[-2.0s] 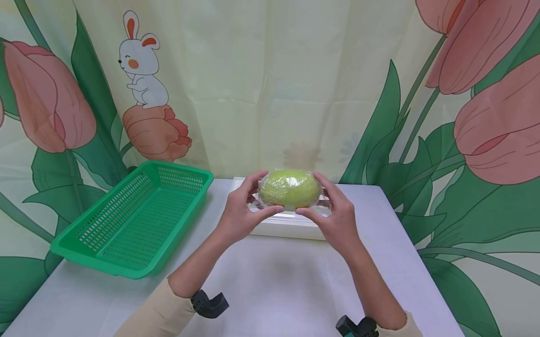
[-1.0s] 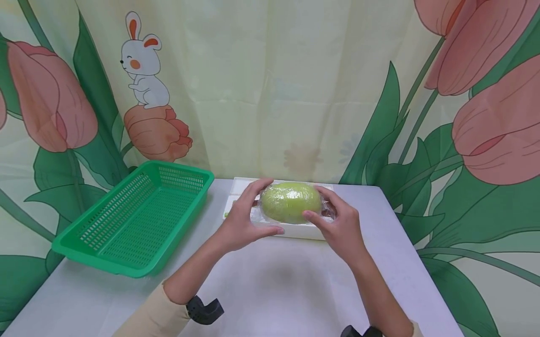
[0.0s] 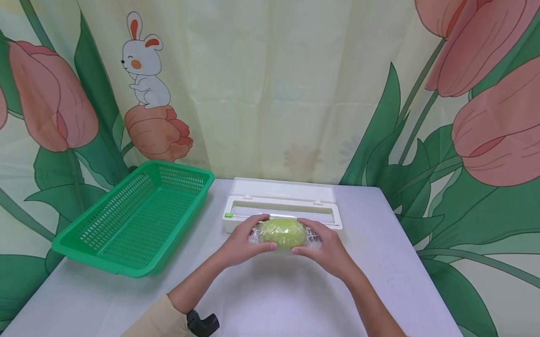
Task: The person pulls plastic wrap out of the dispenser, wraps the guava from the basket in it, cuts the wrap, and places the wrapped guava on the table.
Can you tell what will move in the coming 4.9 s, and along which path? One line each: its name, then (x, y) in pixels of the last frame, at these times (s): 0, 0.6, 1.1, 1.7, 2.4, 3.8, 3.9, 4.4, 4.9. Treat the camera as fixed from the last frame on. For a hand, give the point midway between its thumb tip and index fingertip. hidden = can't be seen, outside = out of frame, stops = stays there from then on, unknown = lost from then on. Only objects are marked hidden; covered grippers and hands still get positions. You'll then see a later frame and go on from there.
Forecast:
left hand: (277, 232) (279, 242) (281, 239) (280, 235) (283, 233) (243, 210) (242, 210) (241, 209) (236, 211)
right hand: (297, 236) (295, 238) (296, 237) (295, 233) (295, 232) (330, 213) stops

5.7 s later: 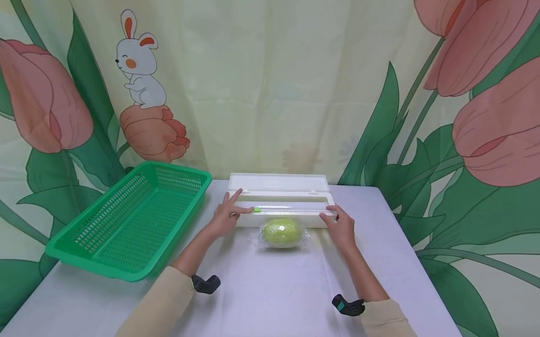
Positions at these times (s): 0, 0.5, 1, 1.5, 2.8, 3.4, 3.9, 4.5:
small green cutter slider: (256, 210) (258, 210) (258, 210) (258, 210) (261, 210) (332, 211) stops
right hand: (327, 211) (328, 208) (300, 206) (277, 210) (265, 211) (335, 212) (334, 213) (328, 216)

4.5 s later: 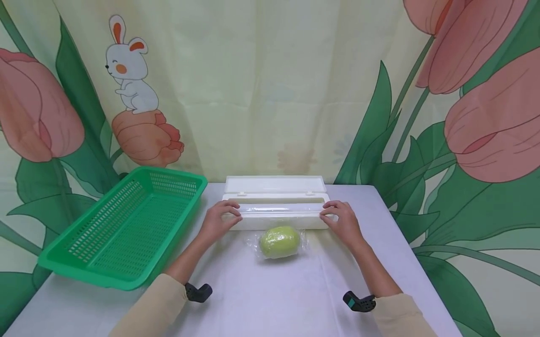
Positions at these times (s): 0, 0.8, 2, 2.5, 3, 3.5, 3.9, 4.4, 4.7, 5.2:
green guava in plastic wrap: (279, 242) (278, 242) (280, 244) (280, 245) (284, 239) (284, 222) (279, 225) stops
left hand: (243, 219) (268, 238) (274, 237) (280, 240) (271, 231) (271, 220) (272, 206) (267, 202) (275, 206) (277, 210)
right hand: (324, 217) (297, 241) (290, 239) (288, 240) (291, 239) (296, 222) (287, 226) (283, 226) stops

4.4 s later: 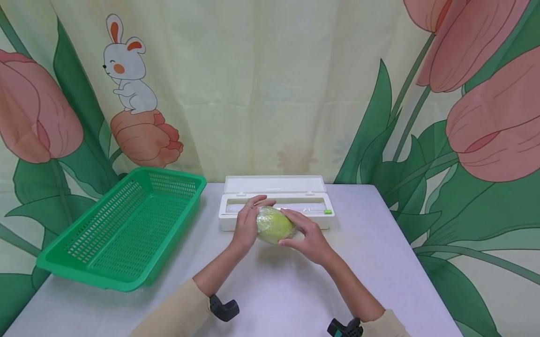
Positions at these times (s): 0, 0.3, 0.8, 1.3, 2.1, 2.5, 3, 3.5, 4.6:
left hand: (266, 203) (274, 206) (276, 210) (277, 214) (282, 218) (282, 226) (280, 224) (282, 223) (284, 211)

